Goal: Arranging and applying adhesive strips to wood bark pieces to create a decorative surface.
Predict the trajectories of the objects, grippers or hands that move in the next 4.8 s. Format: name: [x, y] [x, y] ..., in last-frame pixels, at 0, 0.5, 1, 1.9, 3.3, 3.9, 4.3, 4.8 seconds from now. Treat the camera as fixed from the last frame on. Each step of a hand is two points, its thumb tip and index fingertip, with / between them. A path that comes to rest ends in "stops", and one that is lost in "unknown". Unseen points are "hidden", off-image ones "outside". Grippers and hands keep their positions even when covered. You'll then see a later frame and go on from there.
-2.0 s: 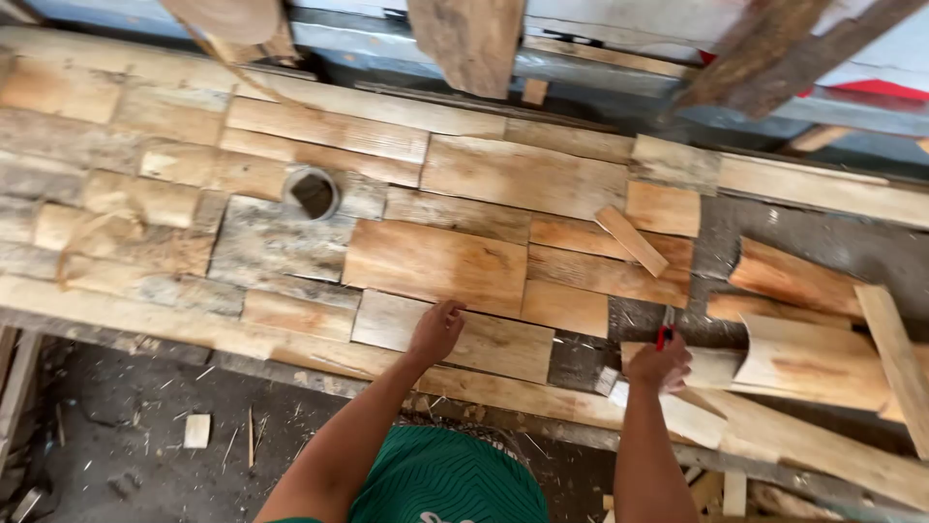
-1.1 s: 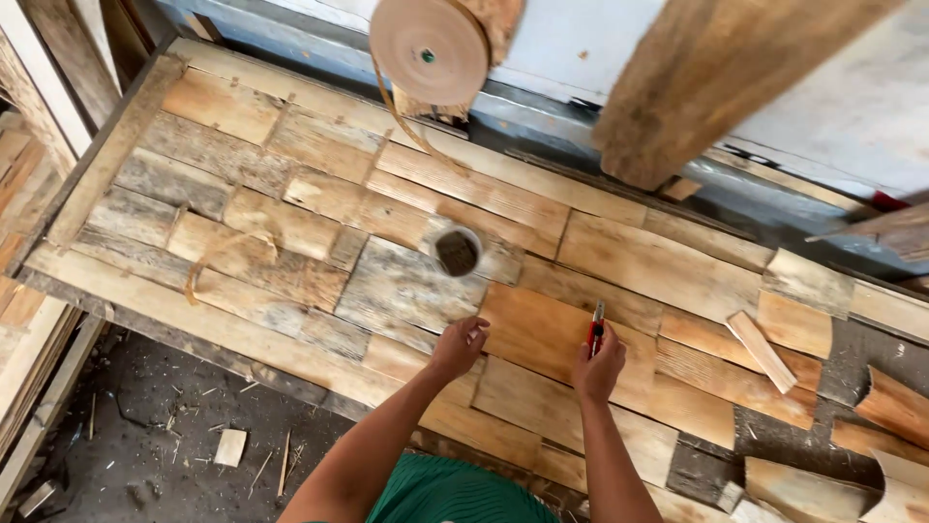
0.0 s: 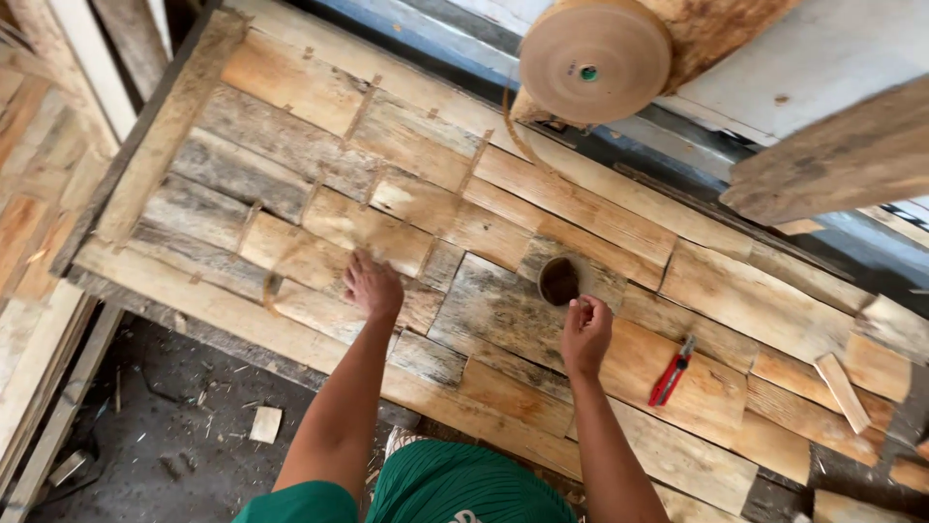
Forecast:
strip of brown paper tape: [309, 247] [334, 252] [480, 297] [538, 359] [488, 331] [464, 338] [489, 322] [509, 312]
left hand: [388, 261]/[361, 258] [384, 255]/[378, 243] [518, 310]/[524, 303] [529, 353]/[528, 349] [488, 329]/[487, 335] [484, 298]/[493, 297] [478, 282]/[483, 274] [461, 282]/[460, 277]
right hand: [575, 300]/[583, 298] [585, 287]/[601, 277] [519, 321]/[515, 317] [559, 362]/[554, 355] [523, 328]/[522, 320] [516, 330]/[515, 318] [501, 350]/[493, 344] [551, 327]/[544, 313]

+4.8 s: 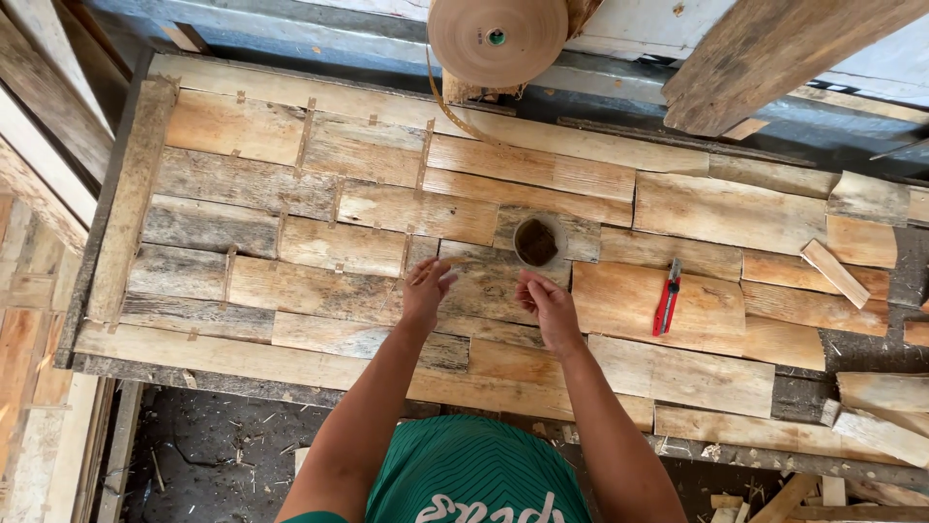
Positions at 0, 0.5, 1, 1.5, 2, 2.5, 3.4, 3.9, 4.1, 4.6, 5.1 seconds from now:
strip of brown paper tape: [486, 276] [503, 284] [519, 281] [543, 258] [543, 251] [529, 263] [508, 272] [509, 273] [507, 280] [480, 292] [374, 314]
left hand: [439, 264]/[438, 260] [499, 290]/[508, 271] [515, 275]/[518, 282] [535, 270]/[526, 282] [534, 264]/[524, 282] [514, 278]/[508, 289] [485, 292]/[481, 302] [483, 294]/[483, 298] [482, 305]/[483, 306] [459, 316]/[457, 322] [354, 342]/[354, 345]
right hand: [532, 283]/[522, 272] [515, 281]/[515, 280] [525, 273]/[522, 268] [556, 244]/[562, 244] [531, 256]/[577, 243] [539, 250]/[579, 245] [537, 245]/[543, 245] [540, 248]/[541, 250] [535, 250]/[536, 251] [505, 262]/[507, 262] [394, 282]/[397, 281]

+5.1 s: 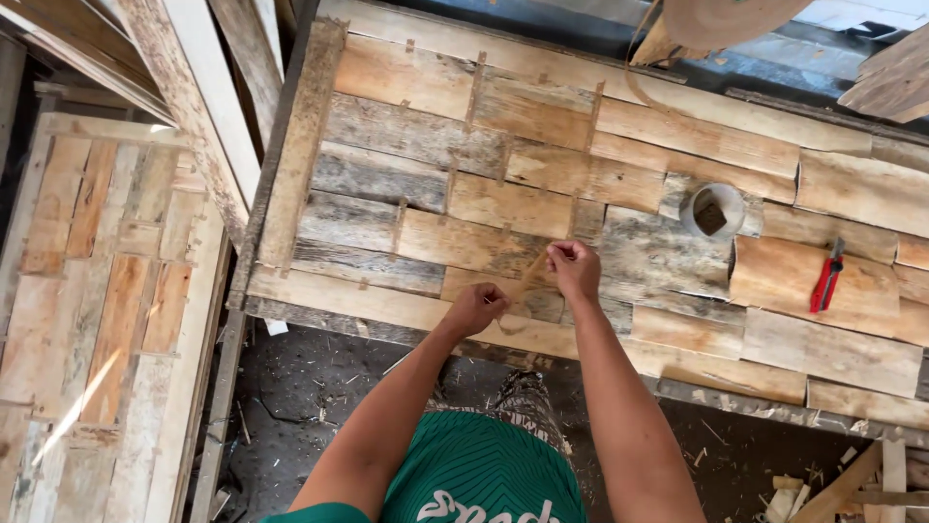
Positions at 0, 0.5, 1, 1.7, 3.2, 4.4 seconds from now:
strip of brown paper tape: [527, 276] [455, 294] [448, 291] [447, 292] [443, 291] [440, 297]
left hand: [507, 302]/[503, 305] [445, 321]/[443, 323] [439, 315]/[437, 318] stops
right hand: [550, 246]/[551, 246] [463, 258]/[467, 259] [454, 259]/[460, 259] [451, 258]/[457, 261] [451, 259]/[464, 264] [438, 283]/[464, 265]

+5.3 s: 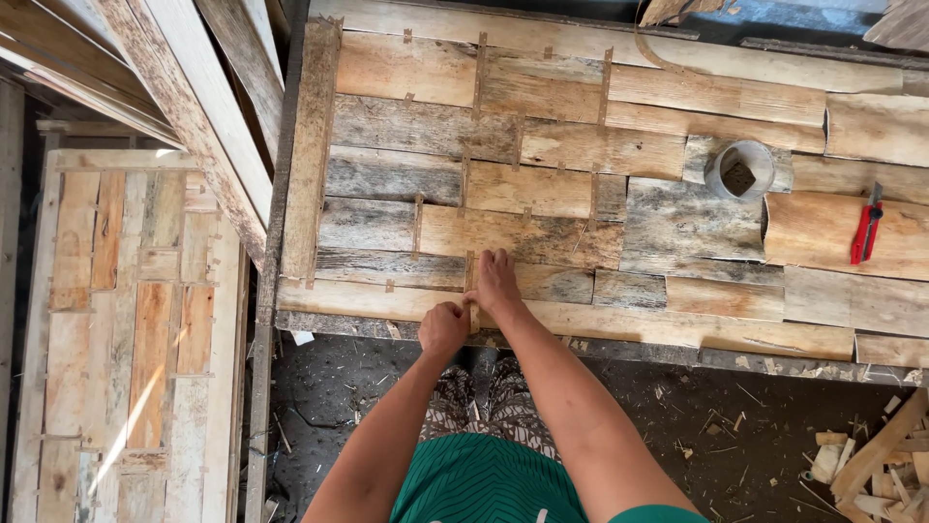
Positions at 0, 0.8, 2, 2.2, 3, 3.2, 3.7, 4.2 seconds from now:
strip of brown paper tape: [469, 302] [466, 302] [462, 324] [462, 332] [450, 300] stops
left hand: [468, 304]/[463, 318] [455, 314]/[451, 312] [457, 295]/[453, 293] [458, 295]/[453, 293] [436, 246]/[428, 241] [433, 247]/[428, 248] [433, 246]/[426, 238] [434, 249]/[429, 245]
right hand: [462, 299]/[485, 258] [462, 296]/[482, 267] [466, 257]/[486, 264] [472, 247]/[490, 262] [467, 243]/[488, 260] [449, 220]/[464, 225] [416, 203]/[442, 198] [418, 202]/[446, 199]

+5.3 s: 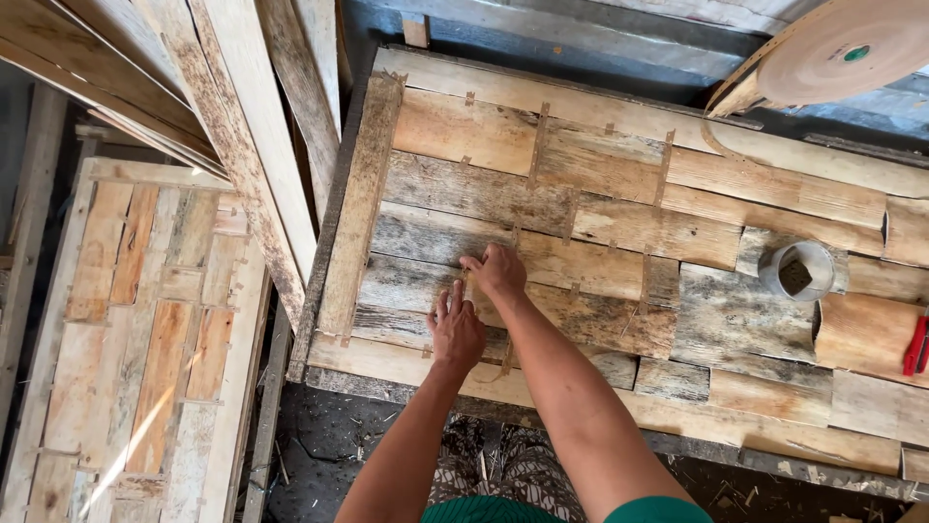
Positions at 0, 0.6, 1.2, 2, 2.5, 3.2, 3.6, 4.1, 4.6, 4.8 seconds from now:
strip of brown paper tape: [489, 376] [485, 381] [494, 379] [495, 385] [499, 382] [527, 421] [565, 398] [664, 390] [715, 390] [726, 384]
left hand: [474, 319]/[469, 311] [474, 319]/[469, 316] [481, 349]/[477, 343] [485, 357]/[479, 355] [489, 370]/[483, 369] [526, 383]/[515, 386] [571, 401]/[566, 396] [671, 394]/[664, 393] [738, 395]/[720, 378] [729, 387]/[720, 391]
right hand: [460, 259]/[487, 265] [514, 321]/[527, 324] [507, 325]/[528, 325] [514, 330]/[525, 331] [505, 370]/[527, 366] [536, 369]/[529, 372] [580, 395]/[579, 394] [704, 384]/[702, 373] [739, 380]/[727, 383] [752, 364]/[742, 367]

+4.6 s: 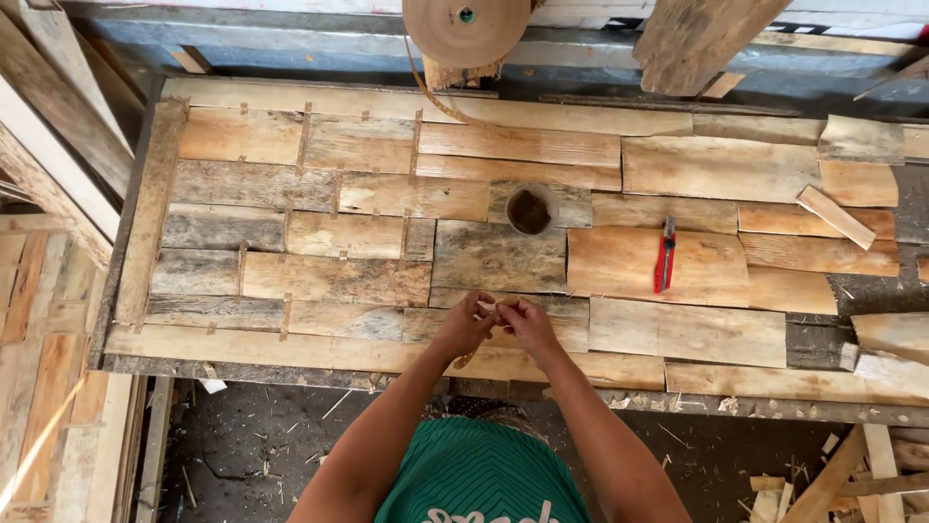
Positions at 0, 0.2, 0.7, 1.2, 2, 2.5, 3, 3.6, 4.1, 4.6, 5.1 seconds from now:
strip of brown paper tape: [483, 315] [499, 310] [522, 287] [541, 225] [572, 212] [546, 216] [545, 218] [545, 222] [539, 235] [538, 233] [527, 232]
left hand: [498, 316]/[490, 304] [498, 312]/[497, 318] [510, 281]/[513, 286] [513, 235]/[509, 246] [496, 230]/[495, 246] [521, 216]/[525, 238] [510, 230]/[511, 240] [517, 231]/[514, 225] [516, 232]/[516, 229] [518, 230]/[510, 217] [515, 241]/[504, 224]
right hand: [503, 304]/[498, 309] [518, 288]/[516, 294] [522, 269]/[520, 272] [566, 213]/[565, 215] [586, 203]/[588, 206] [561, 201]/[561, 202] [570, 202]/[570, 204] [573, 201]/[602, 194] [535, 232]/[550, 229] [522, 226]/[545, 233] [530, 225]/[544, 234]

